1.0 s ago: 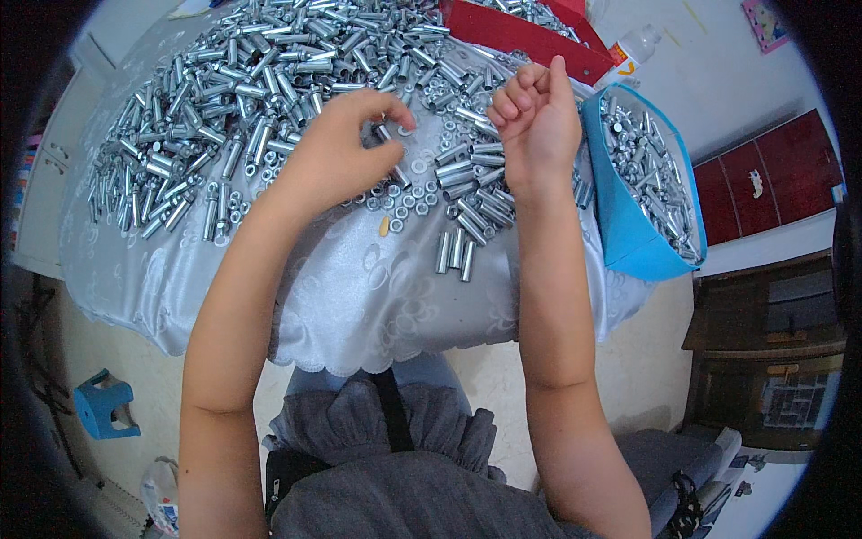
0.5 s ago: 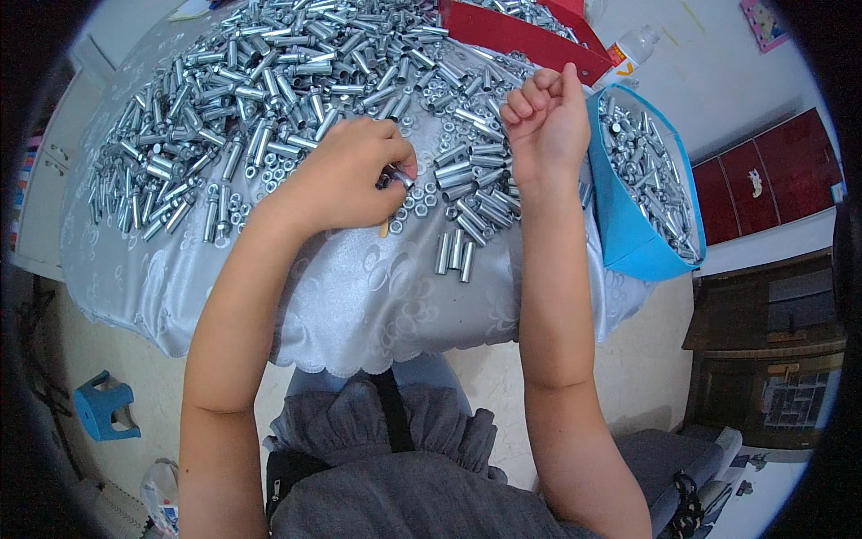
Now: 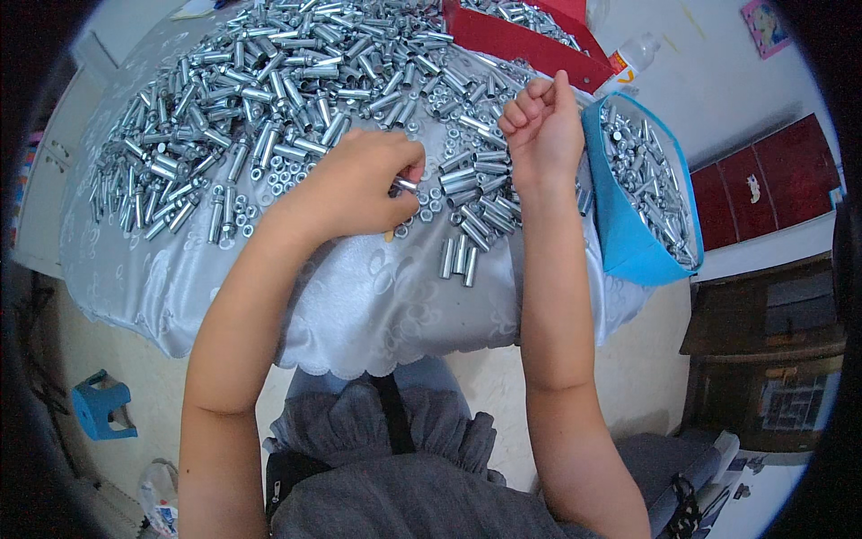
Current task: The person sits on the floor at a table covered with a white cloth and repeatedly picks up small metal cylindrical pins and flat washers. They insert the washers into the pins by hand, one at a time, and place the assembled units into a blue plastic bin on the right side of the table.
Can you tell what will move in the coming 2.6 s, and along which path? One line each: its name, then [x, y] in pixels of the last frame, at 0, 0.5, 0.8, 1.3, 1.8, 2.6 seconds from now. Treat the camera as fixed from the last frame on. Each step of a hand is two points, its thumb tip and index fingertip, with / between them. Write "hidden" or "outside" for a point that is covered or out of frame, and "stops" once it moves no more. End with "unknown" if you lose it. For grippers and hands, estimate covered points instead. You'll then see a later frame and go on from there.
silver cylindrical metal sleeve: [405, 185] hidden hidden hidden [394, 115] [390, 102]
thin silver bolt: hidden hidden hidden [417, 77] [427, 120] [433, 111]
left hand: [405, 197]/[407, 176] [416, 175]/[396, 177] [420, 177]/[401, 182] [419, 173]/[401, 176] [392, 123]/[388, 106] [385, 101]/[380, 84]
right hand: [562, 73]/[536, 94] [427, 94]/[430, 90] [403, 66]/[415, 60] [429, 83]/[435, 78] [456, 112]/[456, 108] [458, 106]/[459, 100]

